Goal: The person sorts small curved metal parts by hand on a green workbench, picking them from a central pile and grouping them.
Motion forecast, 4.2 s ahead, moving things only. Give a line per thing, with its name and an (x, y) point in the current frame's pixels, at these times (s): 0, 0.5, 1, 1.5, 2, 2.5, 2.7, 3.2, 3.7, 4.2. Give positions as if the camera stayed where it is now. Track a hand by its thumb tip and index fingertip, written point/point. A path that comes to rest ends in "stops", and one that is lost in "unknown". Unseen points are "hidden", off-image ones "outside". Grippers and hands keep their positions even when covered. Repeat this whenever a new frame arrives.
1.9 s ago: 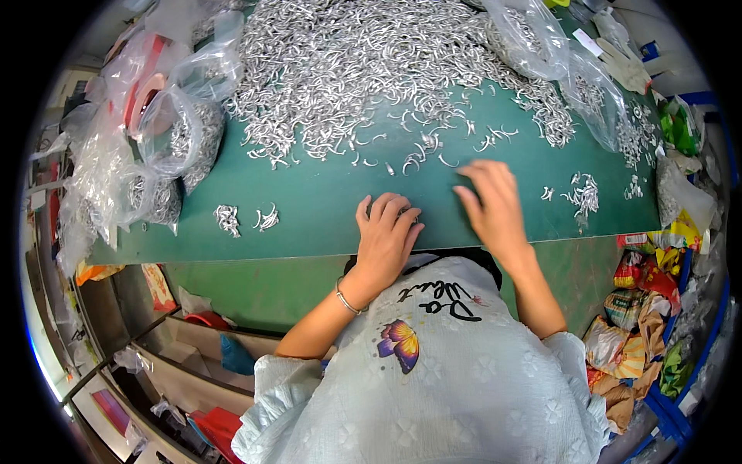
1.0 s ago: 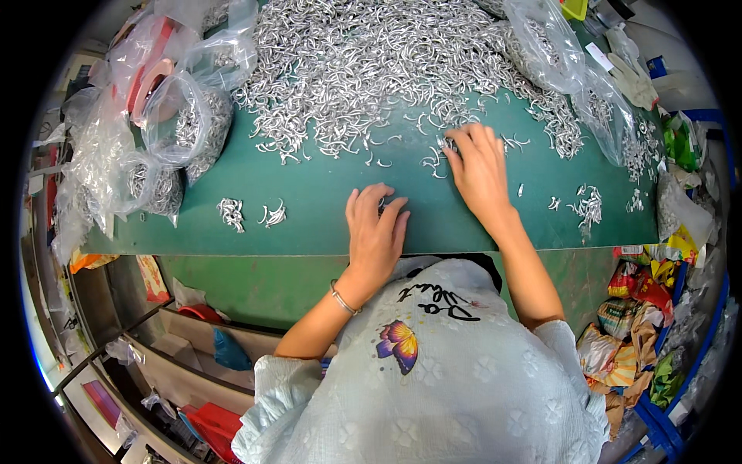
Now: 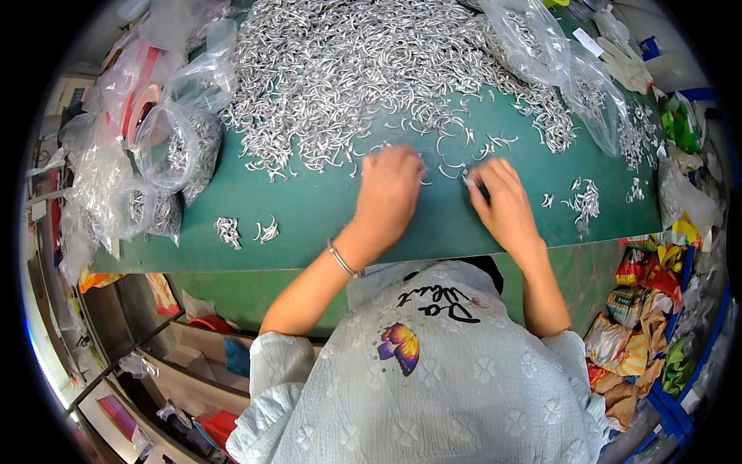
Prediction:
left hand: (421, 176)/(422, 168) (484, 217)/(493, 201) (384, 228)/(385, 206) (391, 233)/(393, 221) (374, 235)/(368, 212) (379, 232)/(370, 203) (378, 236)/(362, 207) (399, 241)/(394, 218) (391, 235)/(386, 216) (391, 229)/(388, 210)
right hand: (473, 186)/(473, 180) (486, 145)/(488, 130) (414, 219)/(415, 210) (427, 173)/(427, 158) (387, 199)/(390, 193) (395, 198)/(391, 184) (383, 184)/(379, 175) (404, 173)/(404, 162) (387, 194)/(387, 188) (374, 167)/(372, 156)

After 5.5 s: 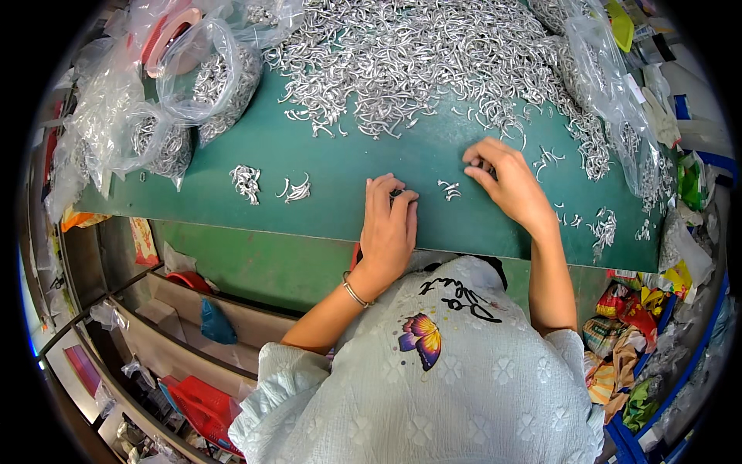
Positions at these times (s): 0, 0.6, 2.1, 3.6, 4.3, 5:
left hand: (412, 205)/(412, 195) (414, 207)/(413, 182) (412, 204)/(412, 178) (409, 206)/(414, 191) (412, 207)/(415, 191) (406, 204)/(409, 185)
right hand: (467, 175)/(468, 162) (425, 192)/(429, 182) (418, 159)/(423, 148) (455, 132)/(459, 125) (455, 151)/(460, 141) (459, 173)/(462, 169)

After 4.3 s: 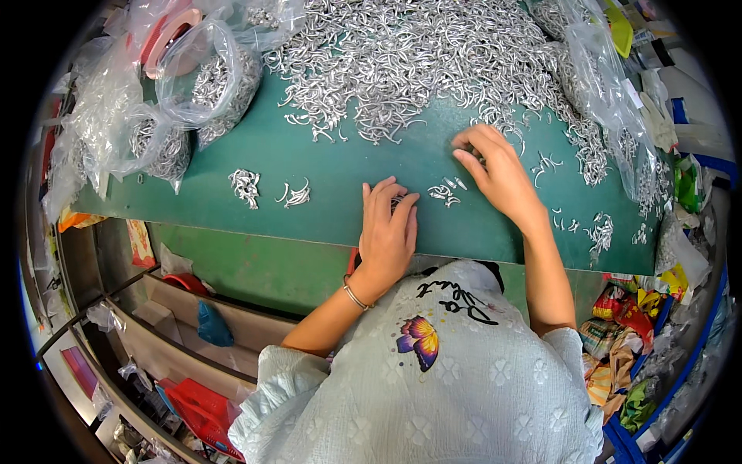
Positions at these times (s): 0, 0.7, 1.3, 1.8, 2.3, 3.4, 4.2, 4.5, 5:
left hand: (411, 212)/(414, 196) (406, 209)/(409, 190) (399, 236)/(386, 198) (405, 234)/(385, 193) (410, 211)/(407, 190) (315, 220)/(316, 206) (336, 219)/(341, 198) (338, 218)/(342, 196) (336, 197)/(347, 177)
right hand: (455, 157)/(460, 147) (458, 179)/(461, 174) (446, 171)/(450, 166) (417, 192)/(415, 181) (427, 213)/(425, 186) (309, 193)/(289, 161) (272, 175)/(267, 169) (295, 158)/(293, 149) (477, 198)/(475, 185)

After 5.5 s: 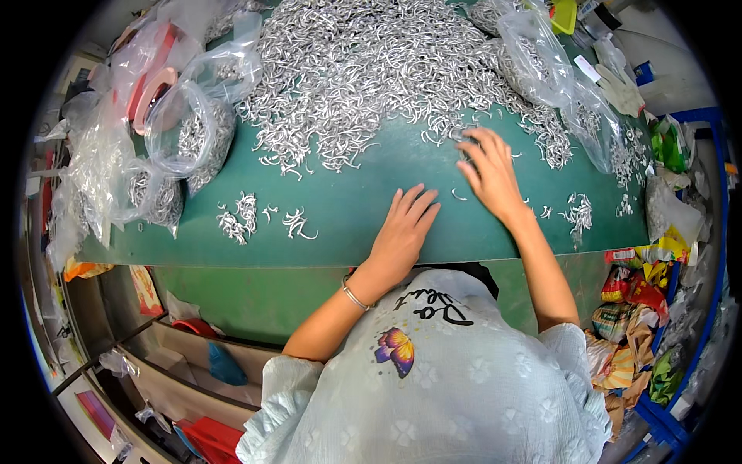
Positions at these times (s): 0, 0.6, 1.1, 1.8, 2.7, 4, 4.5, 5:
left hand: (415, 228)/(438, 205) (410, 235)/(432, 216) (418, 247)/(441, 232) (409, 231)/(421, 223) (442, 187)/(451, 165) (539, 220)/(550, 206) (528, 206)/(542, 193) (407, 20)/(391, 5)
right hand: (461, 164)/(463, 147) (480, 179)/(480, 152) (435, 185)/(445, 175) (446, 177)/(454, 146) (487, 193)/(486, 184) (576, 209)/(575, 196) (549, 208)/(562, 194) (568, 197)/(571, 193)

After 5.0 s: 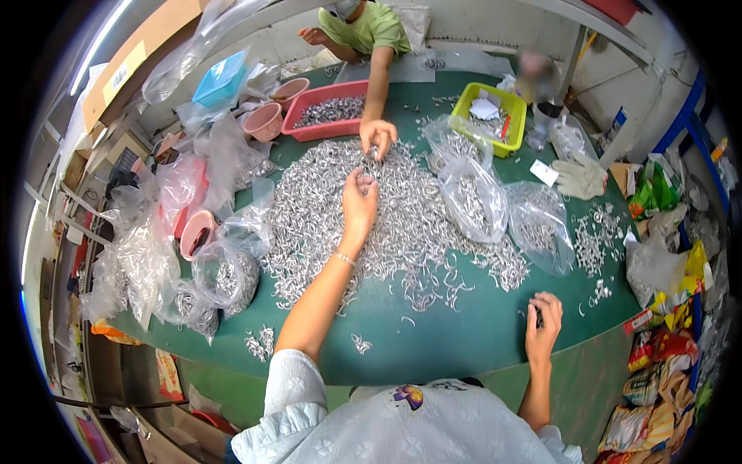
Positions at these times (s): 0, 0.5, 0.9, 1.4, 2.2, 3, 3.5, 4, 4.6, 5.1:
shiny metal ring piece: hidden (373, 151) (441, 270) (450, 340) (446, 355) (443, 352) (440, 347) (435, 350) (428, 341) (428, 341)
left hand: (377, 185)/(365, 172) (368, 153)/(366, 148) (426, 274)/(424, 261) (439, 354)/(438, 343) (438, 370)/(437, 359) (429, 365)/(431, 356) (437, 362)/(433, 352) (426, 351)/(424, 337) (421, 355)/(416, 343) (414, 357)/(415, 332)
right hand: (531, 307)/(533, 303) (519, 301)/(520, 298) (471, 295)/(473, 274) (450, 330)/(443, 324) (447, 348)/(439, 339) (446, 344)/(436, 331) (434, 365)/(430, 333) (445, 356)/(429, 339) (440, 350)/(427, 340) (426, 349)/(420, 343)

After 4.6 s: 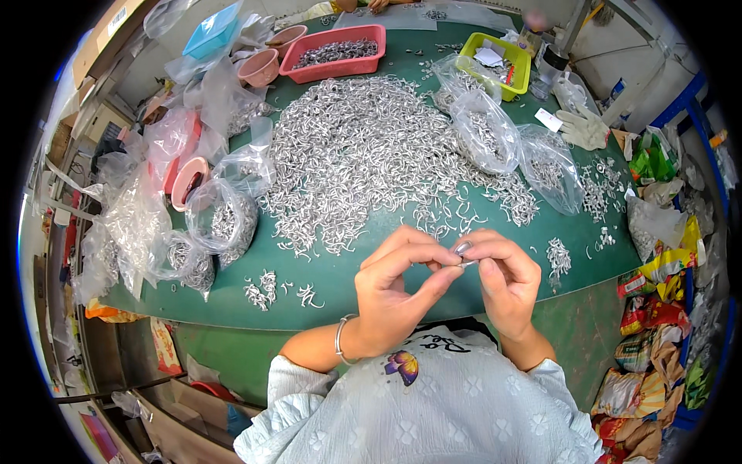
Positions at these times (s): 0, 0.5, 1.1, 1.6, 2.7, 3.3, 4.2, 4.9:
shiny metal ring piece: (464, 255) (462, 257) (446, 254) (432, 207) hidden hidden hidden hidden
left hand: (455, 273)/(453, 256) (446, 277)/(450, 244) (440, 269)/(436, 250) (420, 200)/(423, 192) (401, 73)/(401, 69) (395, 274)/(395, 251) (379, 289)/(386, 280) (378, 289)/(381, 277)
right hand: (476, 265)/(462, 254) (456, 269)/(457, 257) (454, 258)/(447, 250) (457, 214)/(446, 201) (449, 228)/(446, 223) (428, 236)/(431, 206) (467, 230)/(465, 220) (426, 244)/(426, 237)

